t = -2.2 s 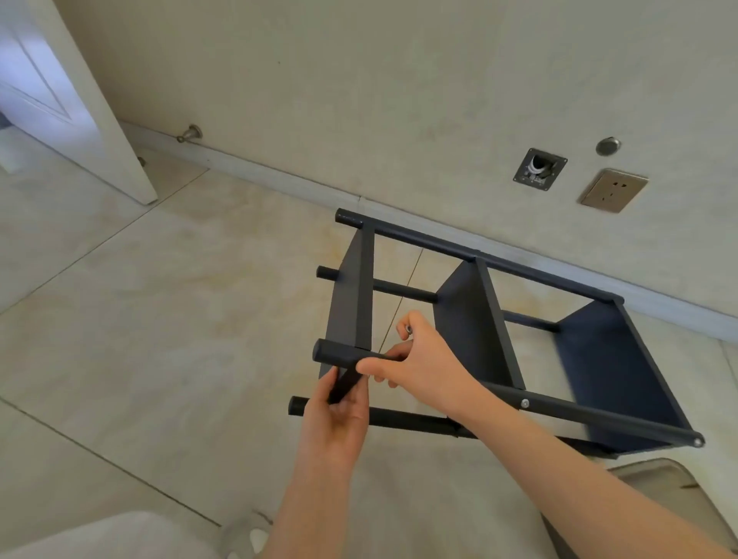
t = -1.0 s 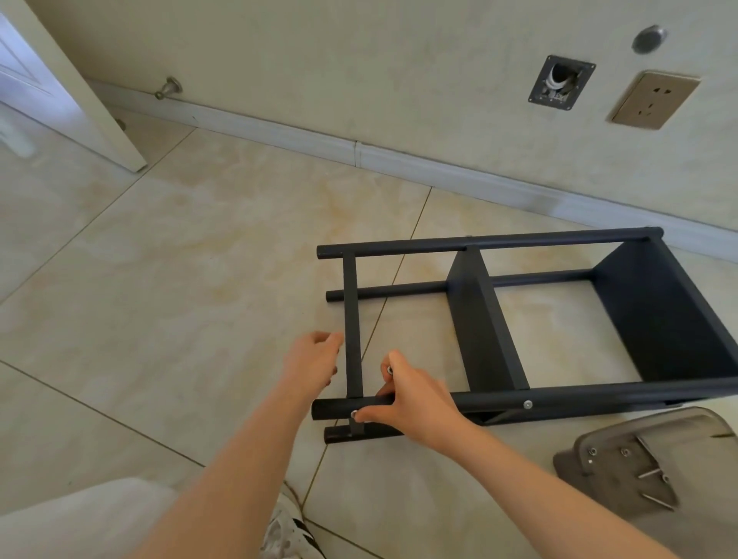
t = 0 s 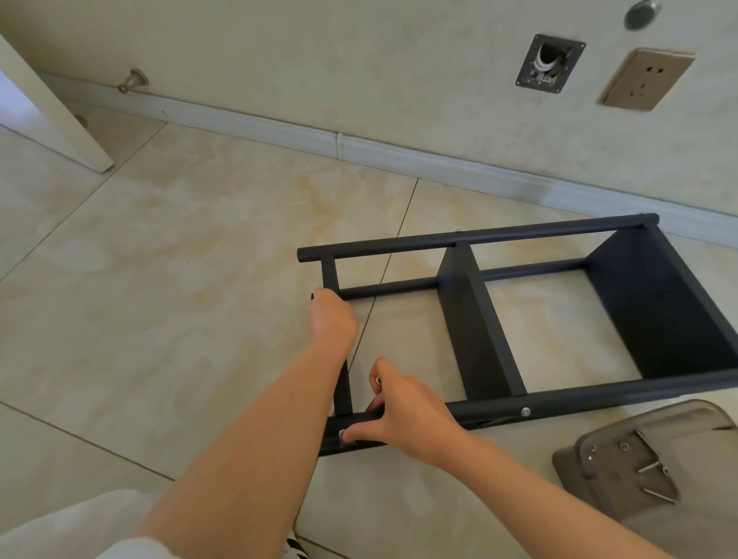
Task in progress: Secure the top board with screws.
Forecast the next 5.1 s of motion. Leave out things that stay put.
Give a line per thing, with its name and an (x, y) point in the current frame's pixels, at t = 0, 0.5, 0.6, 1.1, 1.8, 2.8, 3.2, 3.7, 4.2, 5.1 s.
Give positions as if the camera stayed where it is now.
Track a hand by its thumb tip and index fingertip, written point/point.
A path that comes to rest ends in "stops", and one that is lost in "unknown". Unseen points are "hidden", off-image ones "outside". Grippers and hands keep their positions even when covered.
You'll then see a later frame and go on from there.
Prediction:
left hand: (332, 303)/(325, 302) (344, 314)/(325, 260) (349, 358)/(350, 296) (351, 447)/(360, 350) (356, 451)/(355, 365) stops
right hand: (337, 435)/(370, 392) (344, 439)/(368, 401) (344, 429)/(367, 402) (388, 381)/(384, 388) (364, 408)/(356, 406) (348, 417)/(343, 421) (347, 418)/(341, 422) (347, 416)/(342, 420) (343, 419)/(341, 420) (346, 418)/(336, 420)

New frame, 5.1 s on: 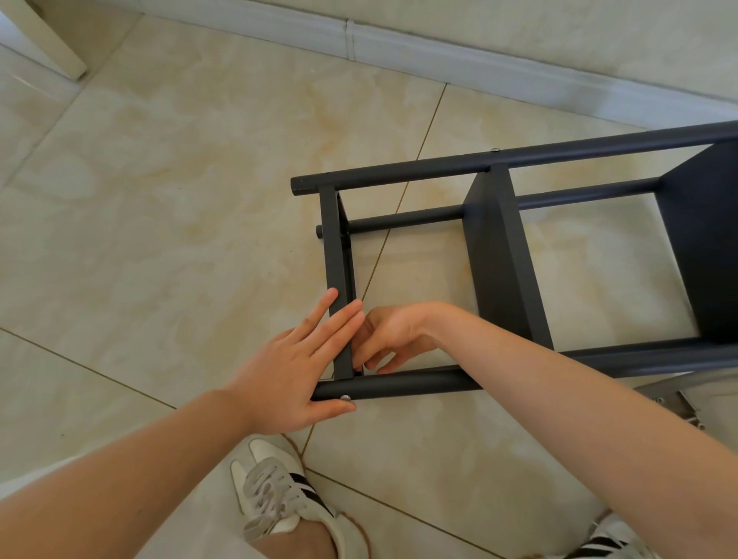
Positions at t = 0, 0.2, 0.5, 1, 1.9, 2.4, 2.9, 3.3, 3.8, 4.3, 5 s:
right hand: (351, 363)/(341, 364) (352, 364)/(343, 366) (352, 363)/(342, 361) (348, 364)/(347, 367) (352, 365)/(351, 370) stops

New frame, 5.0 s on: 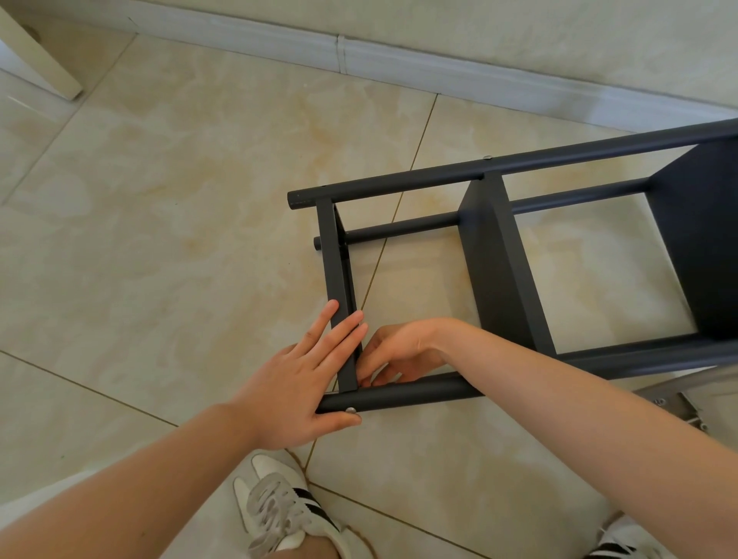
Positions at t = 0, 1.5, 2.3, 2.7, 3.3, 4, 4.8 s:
black three-tier shelf rack: (503, 266) (502, 266) (503, 266) (504, 268) (506, 268) (511, 267) (581, 185)
left hand: (368, 416)/(366, 322) (368, 416)/(366, 323) (366, 416)/(365, 323) (368, 413)/(366, 321) (363, 407)/(347, 328) (372, 384)/(350, 365) (353, 165)/(373, 196)
right hand: (354, 380)/(351, 385) (354, 380)/(350, 384) (355, 381)/(353, 386) (353, 380)/(344, 382) (357, 375)/(355, 379) (395, 381)/(375, 369) (459, 217)/(413, 209)

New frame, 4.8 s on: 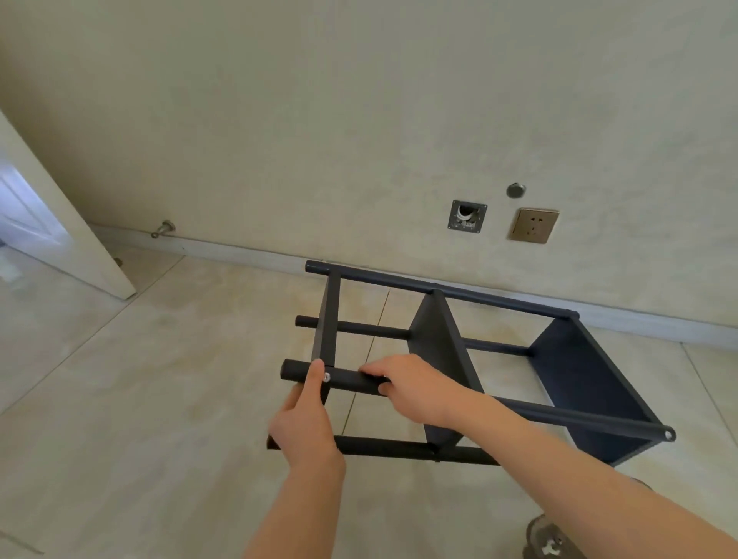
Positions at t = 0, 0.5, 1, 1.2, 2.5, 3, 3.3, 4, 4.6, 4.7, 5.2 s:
black three-tier shelf rack: (444, 363) (437, 316) (411, 331) (419, 346) (475, 357) (483, 373) (492, 371) (481, 366) (476, 365) (479, 365) (493, 374)
left hand: (321, 360)/(331, 375) (352, 192)/(351, 201) (376, 188)/(383, 187) (351, 232)/(363, 201) (312, 183)/(309, 154) (336, 221)/(283, 217) (544, 270)/(523, 283) (620, 295)/(619, 283) (637, 285)/(642, 274) (646, 287)/(641, 273) (666, 295)/(669, 277)
right hand: (378, 383)/(355, 379) (392, 269)/(370, 247) (437, 270)/(435, 244) (544, 243)/(568, 215) (641, 315)/(661, 284) (646, 326)/(654, 308) outside/(671, 294) outside/(701, 259) outside outside outside

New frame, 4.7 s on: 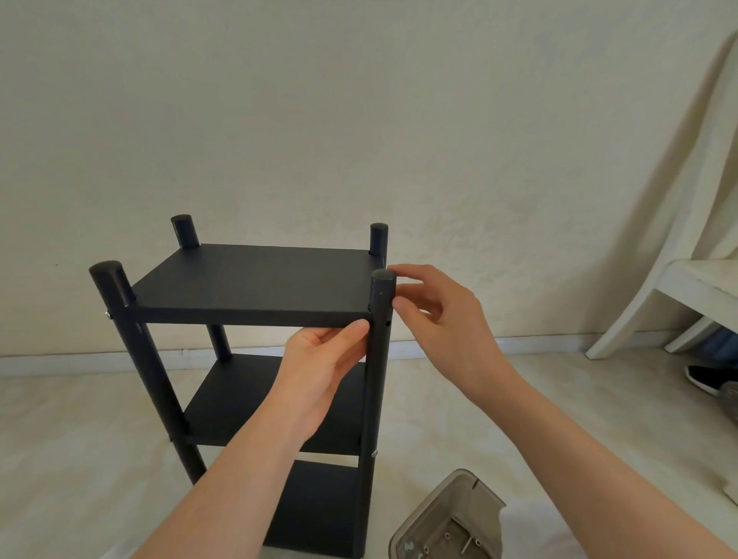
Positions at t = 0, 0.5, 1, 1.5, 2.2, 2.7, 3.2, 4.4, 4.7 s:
black three-tier shelf rack: (279, 403) (282, 406) (284, 411) (297, 417) (308, 419) (311, 415) (320, 408) (319, 404) (306, 408)
left hand: (362, 326)/(368, 317) (365, 328)/(373, 318) (365, 328)/(372, 315) (371, 328)/(384, 327) stops
right hand: (399, 298)/(385, 272) (405, 293)/(387, 267) (423, 334)/(418, 326) (411, 506)/(416, 513) outside outside outside (448, 558)/outside (439, 534)/(437, 539)

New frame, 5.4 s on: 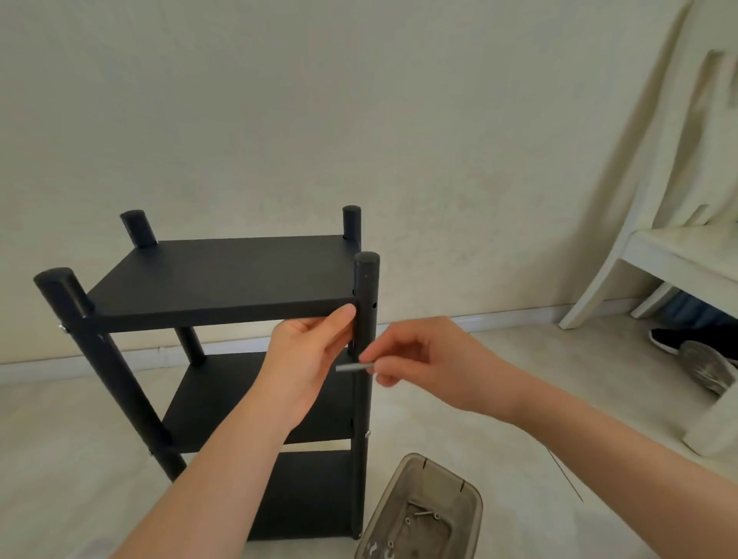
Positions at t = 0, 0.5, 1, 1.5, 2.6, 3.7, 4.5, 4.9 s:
long silver screw: (355, 367) (385, 318) (393, 315) (392, 314) (384, 311) (377, 311) (377, 307) (375, 303)
right hand: (373, 362)/(363, 364) (399, 319)/(392, 319) (407, 320)/(403, 318) (407, 319)/(402, 316) (388, 311)/(384, 307) (377, 302)/(382, 304) (385, 299)/(379, 302) (383, 294)/(377, 292)

